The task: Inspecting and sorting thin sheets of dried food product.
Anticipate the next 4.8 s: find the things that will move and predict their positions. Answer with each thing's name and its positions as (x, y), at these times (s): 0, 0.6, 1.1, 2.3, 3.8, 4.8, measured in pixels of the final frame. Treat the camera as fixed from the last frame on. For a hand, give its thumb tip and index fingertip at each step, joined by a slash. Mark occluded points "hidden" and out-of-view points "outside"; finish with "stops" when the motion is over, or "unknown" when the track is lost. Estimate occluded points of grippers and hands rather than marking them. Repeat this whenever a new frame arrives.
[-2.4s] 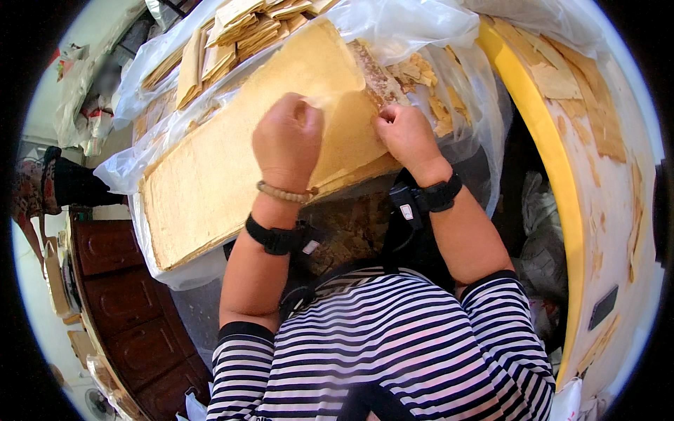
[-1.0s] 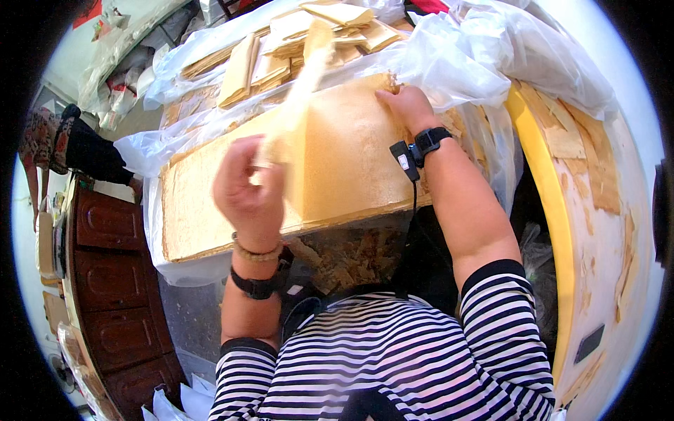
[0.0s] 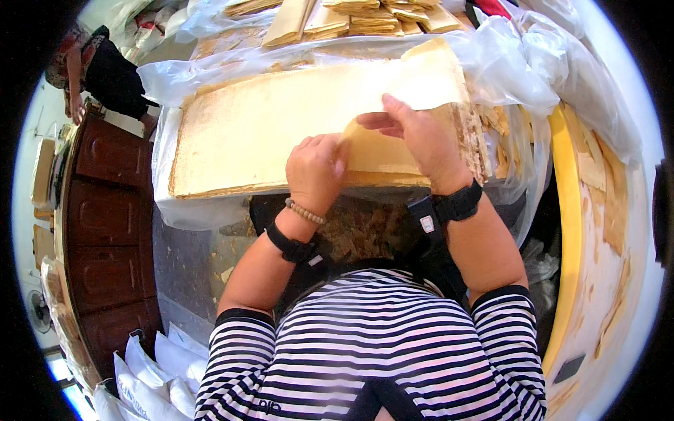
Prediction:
large pale yellow dried sheet: (311, 118) (298, 102) (285, 122) (261, 132) (269, 65) (278, 127)
left hand: (346, 140)/(337, 134) (302, 87)/(301, 92) (372, 199)/(376, 179) (365, 188)/(345, 154) (360, 139)/(354, 110) (225, 171)/(238, 151)
right hand: (391, 100)/(370, 118) (354, 160)/(358, 147) (352, 140)/(365, 147) (339, 64)/(331, 90) outside (432, 139)/(425, 139)

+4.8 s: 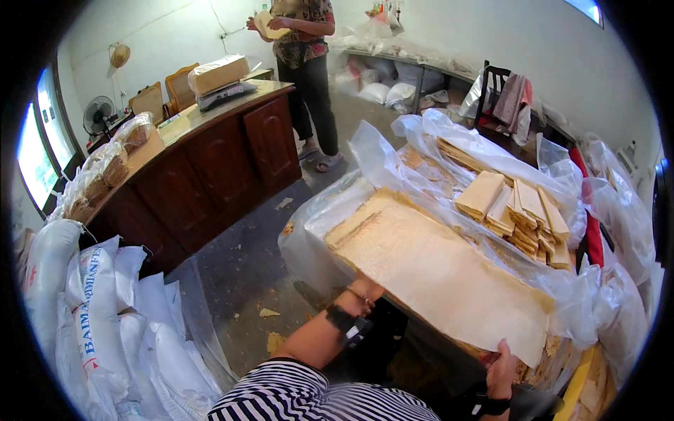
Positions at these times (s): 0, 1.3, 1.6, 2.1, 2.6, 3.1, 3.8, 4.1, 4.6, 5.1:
large pale yellow dried sheet: (437, 268) (462, 294) (484, 313) (491, 318) stops
left hand: (367, 258)/(384, 253) (352, 240)/(354, 240) (305, 226)/(310, 238) (393, 237)/(397, 226) (447, 280)/(456, 271) (453, 301)/(463, 294) (461, 348)/(466, 348) (462, 351)/(467, 352) (461, 354)/(466, 356) (492, 363)/(516, 348)
right hand: (508, 337)/(502, 336) (510, 359)/(500, 352) (508, 369)/(496, 363) outside/(570, 414) unknown

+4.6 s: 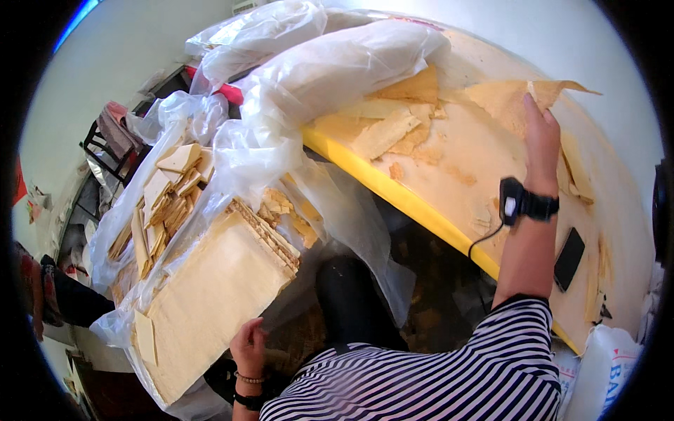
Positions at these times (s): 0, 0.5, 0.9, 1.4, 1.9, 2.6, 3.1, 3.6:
torn darker golden dried sheet: (516, 100) (348, 60) (156, 231) (151, 274) (197, 355) (228, 335) (230, 339) (205, 305)
left hand: (256, 326)/(260, 320) (250, 320)/(231, 299) (157, 298)/(141, 281) (111, 321)/(113, 309) (143, 343)/(138, 337) (201, 352)/(197, 337) (213, 368)/(211, 358) (188, 345)/(182, 338)
right hand: (524, 96)/(521, 99) (499, 20)/(464, 10) (85, 162)/(115, 131) (208, 222)/(208, 215) (201, 290)/(190, 282) (249, 312)/(239, 315) (250, 312)/(244, 313) (226, 300)/(235, 295)

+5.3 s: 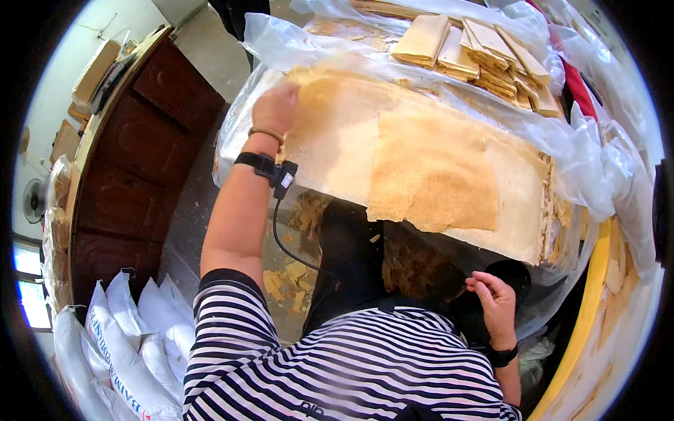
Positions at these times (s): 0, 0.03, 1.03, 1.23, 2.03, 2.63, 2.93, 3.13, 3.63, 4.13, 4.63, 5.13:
large pale yellow dried sheet: (353, 137) (353, 137) (353, 137) (353, 137) (353, 137) (353, 137) (353, 137) (353, 137) (353, 137) (342, 143) (397, 120) (453, 154)
torn darker golden dried sheet: (434, 172) (434, 172) (446, 175) (459, 184) (414, 165) (426, 157) (426, 157) (426, 157) (426, 157) (426, 157) (426, 157) hidden
small pale rectangular sheet piece: (303, 76) (314, 64) (327, 117) (317, 117) (305, 148) (318, 151) (458, 216) (543, 252) hidden hidden hidden hidden
left hand: (299, 92)/(294, 90) (295, 86)/(290, 85) (302, 123)/(303, 121) (295, 132)/(293, 125) (281, 168)/(279, 159) (292, 170)/(289, 157) (386, 211)/(388, 189) (432, 237)/(441, 223) (332, 199)/(338, 200) (277, 162)/(284, 172) (374, 155)/(372, 143) (425, 202)/(438, 181)
right hand: (476, 283)/(473, 273) (477, 283)/(475, 271) (431, 233)/(424, 222) (482, 247)/(473, 243) (462, 217)/(456, 220) (482, 213)/(474, 206) (464, 263)/(454, 231) (525, 263)/(527, 242) (595, 306)/(605, 294) (439, 198)/(440, 172) (440, 190)/(441, 168) (470, 170)/(463, 172)

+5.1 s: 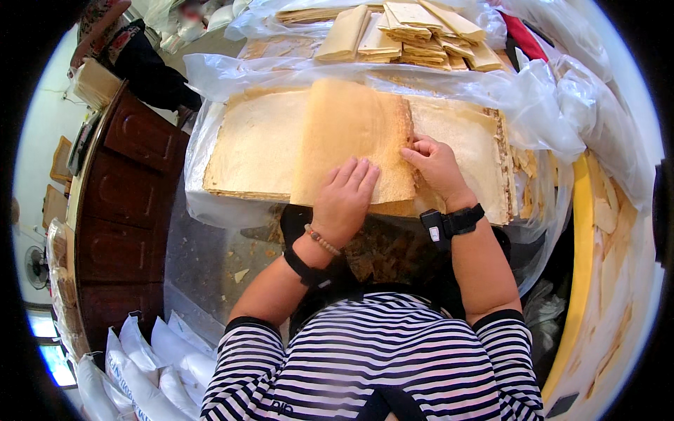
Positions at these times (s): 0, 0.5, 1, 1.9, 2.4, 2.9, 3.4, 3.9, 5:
large pale yellow dried sheet: (363, 137) (373, 151) (399, 157) (386, 162) (349, 129) (341, 137) (343, 128) (358, 177) (351, 164)
left hand: (368, 189)/(375, 166) (344, 141)/(330, 112) (372, 216)/(379, 175) (368, 219)/(384, 195) (319, 166)/(329, 163) (301, 163)/(290, 158) (336, 189)/(339, 156) (296, 219)/(316, 207) (287, 152)/(284, 162)
right hand: (408, 146)/(403, 150) (403, 159)/(409, 158) (460, 214)/(455, 213) (413, 252)/(397, 252) (381, 183)/(380, 149) (362, 179)/(365, 145) (381, 168)/(377, 137) (425, 211)/(403, 193) (391, 153)/(399, 161)

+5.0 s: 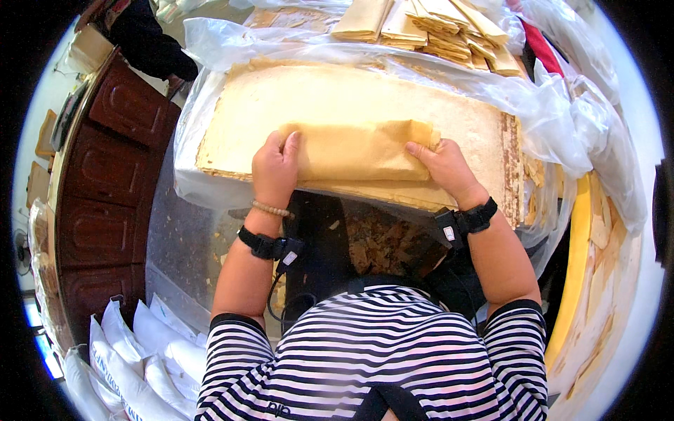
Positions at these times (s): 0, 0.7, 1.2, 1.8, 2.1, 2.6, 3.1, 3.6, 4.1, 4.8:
large pale yellow dried sheet: (358, 151) (350, 141) (363, 138) (389, 124) (413, 148) (423, 151) (433, 155) stops
left hand: (294, 133)/(288, 142) (381, 191)/(377, 138) (341, 152)/(348, 119) (373, 141)/(375, 124) (397, 157)/(400, 141) (399, 152)/(407, 146) (407, 150)/(414, 149) (415, 155)/(418, 149) stops
right hand: (407, 145)/(412, 153) (379, 160)/(393, 116) (372, 168)/(371, 127) (459, 153)/(432, 144) (453, 169)/(435, 155) (459, 170)/(443, 160) (479, 160)/(451, 153) (492, 160)/(463, 149) (480, 161)/(456, 150) (474, 159)/(458, 145)

